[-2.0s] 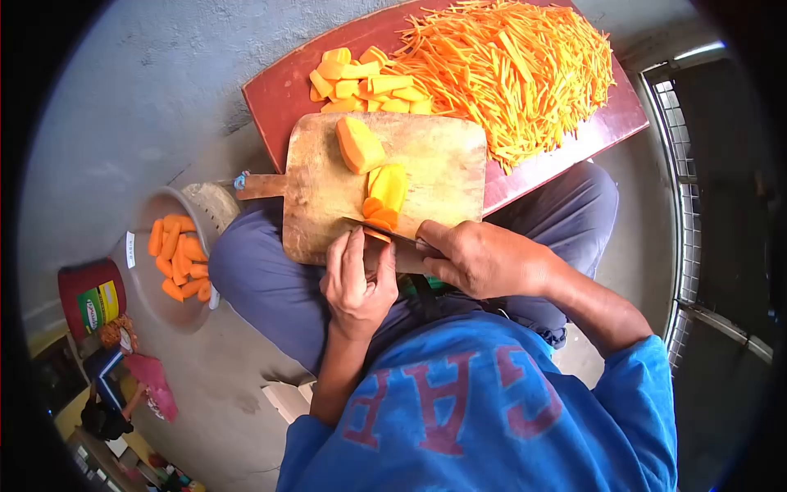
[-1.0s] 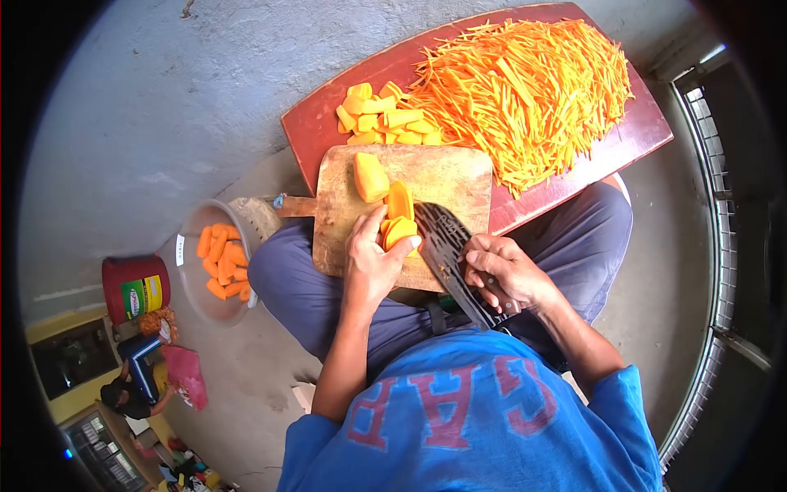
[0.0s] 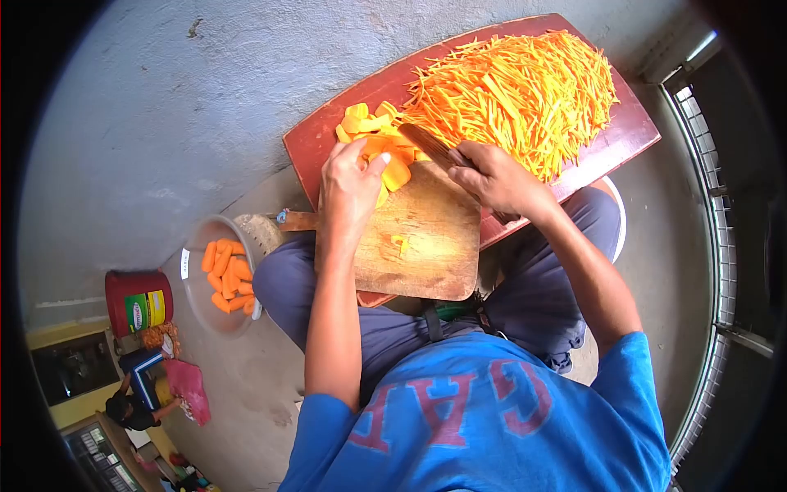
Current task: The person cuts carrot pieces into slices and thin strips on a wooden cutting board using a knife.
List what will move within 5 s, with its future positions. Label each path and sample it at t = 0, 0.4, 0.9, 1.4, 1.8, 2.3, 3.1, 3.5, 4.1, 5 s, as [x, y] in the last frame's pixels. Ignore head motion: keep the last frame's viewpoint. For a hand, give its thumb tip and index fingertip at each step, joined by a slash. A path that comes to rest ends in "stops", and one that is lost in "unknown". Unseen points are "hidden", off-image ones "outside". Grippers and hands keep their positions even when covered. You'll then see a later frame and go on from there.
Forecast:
kitchen knife: [440, 153] [446, 209] [424, 173] [438, 248] [431, 271] [419, 280] [412, 269] [410, 266] [397, 251] [402, 260]
peeled carrot chunk: [364, 188] [365, 189] [364, 192] [375, 226] [368, 246] [372, 246] [368, 242] [365, 243] [370, 251] [366, 246]
bunch of broad carrot slices: [392, 160] [393, 163] [401, 146] stops
left hand: [387, 159]/[365, 138] [377, 196]/[363, 173] [376, 204]/[357, 178] [388, 243]/[368, 214] [368, 260]/[359, 240] [378, 264]/[375, 248] stops
right hand: [453, 163]/[463, 167] [469, 233]/[476, 223] [442, 192]/[451, 189] [451, 279]/[464, 268] [451, 303]/[455, 286] [446, 321]/[438, 286] [439, 308]/[438, 280] [439, 305]/[435, 275] [414, 281]/[422, 266] [423, 288]/[424, 267]

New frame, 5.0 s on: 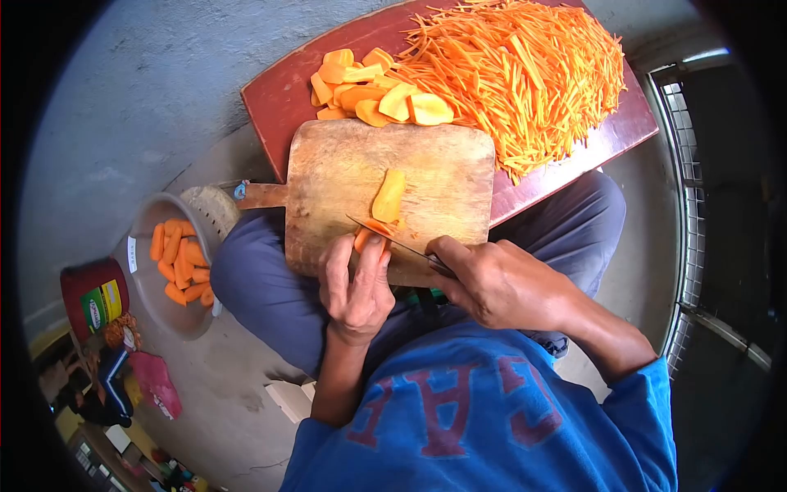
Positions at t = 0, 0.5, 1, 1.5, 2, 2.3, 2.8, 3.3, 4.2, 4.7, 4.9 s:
kitchen knife: [411, 251] [424, 258] [422, 260] [406, 247] [423, 253] [439, 269] [409, 256] [407, 256] [436, 279] [423, 279] [410, 264]
peeled carrot chunk: [370, 239] [371, 244] [367, 239] [370, 240] [372, 244] [370, 242] [370, 245] [371, 248] [370, 245] [370, 246] [376, 253]
left hand: [382, 250]/[373, 236] [379, 251]/[371, 240] [378, 250]/[372, 233] [377, 248]/[369, 235] [377, 252]/[369, 239] [379, 251]/[370, 237] [377, 250]/[369, 240] [383, 258]/[374, 245] [379, 253]/[369, 242] [374, 253]/[365, 244] [390, 261]/[384, 252]
right hand: [440, 288]/[440, 260] [464, 307]/[459, 270] [466, 305]/[459, 272] [429, 283]/[444, 264] [457, 295]/[462, 271] [473, 312]/[476, 284] [440, 294]/[448, 273] [436, 294]/[414, 254] [483, 332]/[460, 275] [470, 330]/[451, 279] [453, 309]/[431, 264]

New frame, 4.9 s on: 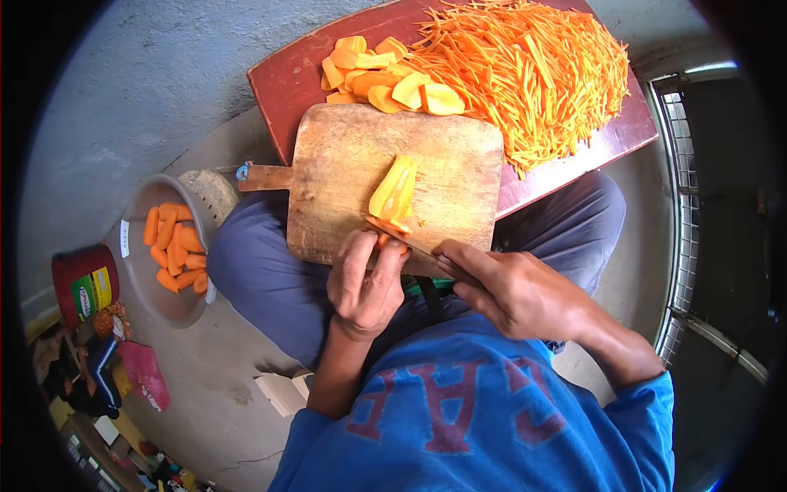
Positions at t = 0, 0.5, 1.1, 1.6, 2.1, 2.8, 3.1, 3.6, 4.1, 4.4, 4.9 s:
kitchen knife: [421, 250] [451, 257] [426, 256] [438, 260] [434, 265] [421, 245] [435, 259] [440, 265] [430, 261] [426, 257] [435, 263]
left hand: [398, 247]/[395, 237] [387, 242]/[379, 226] [395, 247]/[392, 235] [387, 243]/[373, 231] [387, 242]/[376, 229] [380, 243]/[371, 230] [383, 243]/[370, 230] [383, 241]/[371, 230] [381, 240]/[372, 226] [395, 247]/[386, 237] [374, 244]/[370, 232]
right hand: [463, 297]/[442, 251] [494, 313]/[477, 257] [468, 310]/[447, 261] [481, 316]/[465, 263] [476, 316]/[455, 267] [456, 287]/[438, 242] [475, 312]/[459, 261] [482, 320]/[464, 266] [475, 312]/[455, 264] [463, 300]/[451, 263] [479, 319]/[461, 264]

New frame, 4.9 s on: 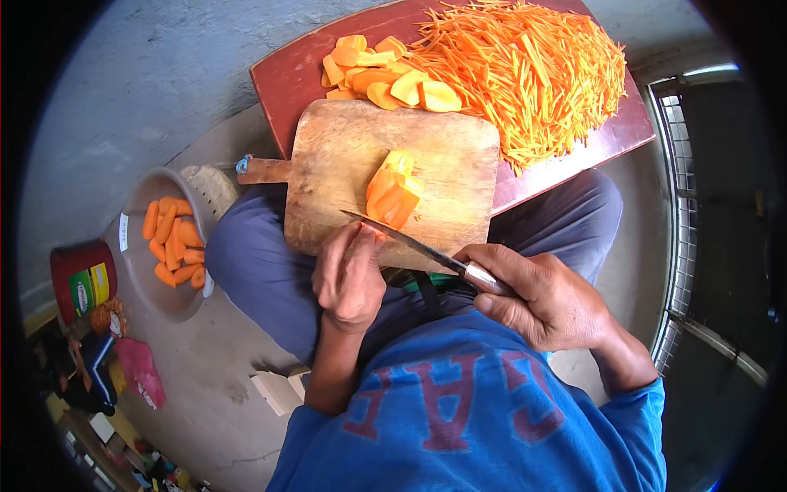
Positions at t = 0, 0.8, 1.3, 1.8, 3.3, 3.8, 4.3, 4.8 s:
kitchen knife: [430, 252] [438, 262] [432, 261] [429, 243] [441, 230] [448, 214] [466, 190] [477, 169]
bunch of long carrot slices: [393, 188] [393, 188] [393, 188] [393, 188] [402, 169] [401, 161] [399, 140] [393, 135]
left hand: [371, 236]/[367, 223] [373, 236]/[367, 223] [374, 236]/[367, 220] [383, 234]/[366, 223] [369, 235]/[356, 201] stops
right hand: [475, 308]/[456, 254] [478, 313]/[465, 267] [469, 311]/[454, 264] [458, 278]/[449, 245] [485, 259]/[468, 232] [489, 247]/[476, 214] [509, 228]/[504, 197] [511, 213]/[511, 181]

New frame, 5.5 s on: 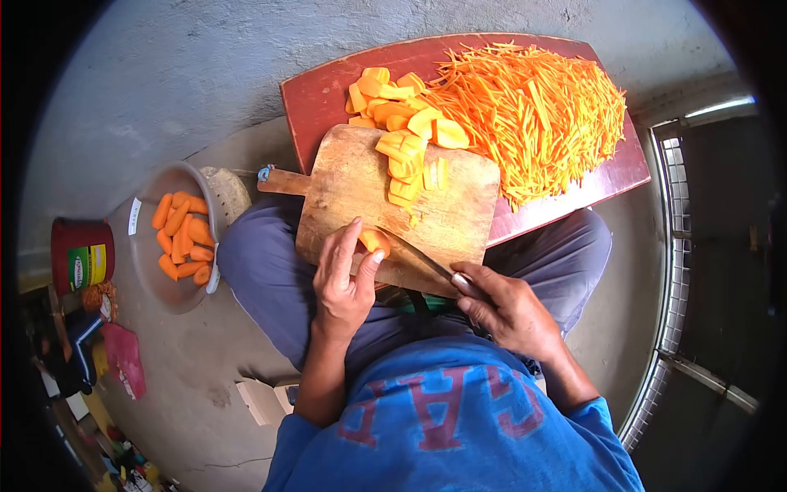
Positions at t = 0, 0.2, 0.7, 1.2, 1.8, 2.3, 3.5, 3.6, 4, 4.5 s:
kitchen knife: [433, 264] [418, 265] [434, 272] [422, 277] [408, 251] [431, 270] [407, 256] [407, 249] [427, 265] [424, 264]
right hand: [459, 304]/[458, 267] [441, 307]/[438, 266] [462, 320]/[454, 273] [458, 323]/[444, 281] [431, 283]/[425, 256] [462, 317]/[457, 277] [422, 289]/[423, 267] [425, 284]/[421, 260] [455, 311]/[448, 269] [453, 311]/[452, 275]

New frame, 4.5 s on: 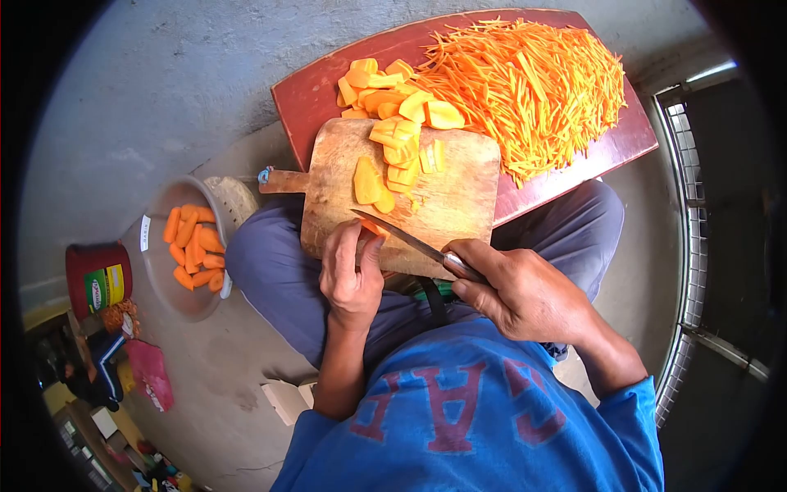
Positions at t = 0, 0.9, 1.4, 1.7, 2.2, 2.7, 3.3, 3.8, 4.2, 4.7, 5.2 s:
kitchen knife: [423, 247] [423, 250] [422, 251] [422, 253] [420, 254] [418, 254] [413, 253] [415, 255] [414, 253] [453, 258] [468, 208]
peeled carrot chunk: [371, 226] [372, 227] [370, 229] [371, 230] [370, 232] [371, 232] [369, 228] [370, 230] [365, 227] [384, 193] [360, 164]
left hand: [377, 235]/[357, 221] [380, 234]/[358, 221] [380, 235]/[359, 220] [378, 235]/[358, 222] [375, 236]/[358, 223] [372, 236]/[360, 224] [369, 234]/[357, 217] [376, 237]/[363, 223] [379, 236]/[350, 213] [387, 213]/[367, 174] [346, 173]/[336, 149]
right hand: [457, 294]/[453, 257] [458, 299]/[453, 258] [458, 298]/[452, 257] [458, 299]/[447, 257] [457, 301]/[446, 262] [451, 301]/[448, 264] [442, 300]/[442, 269] [448, 298]/[443, 268] [446, 285]/[443, 264] [463, 242]/[466, 261] [485, 238]/[480, 222]

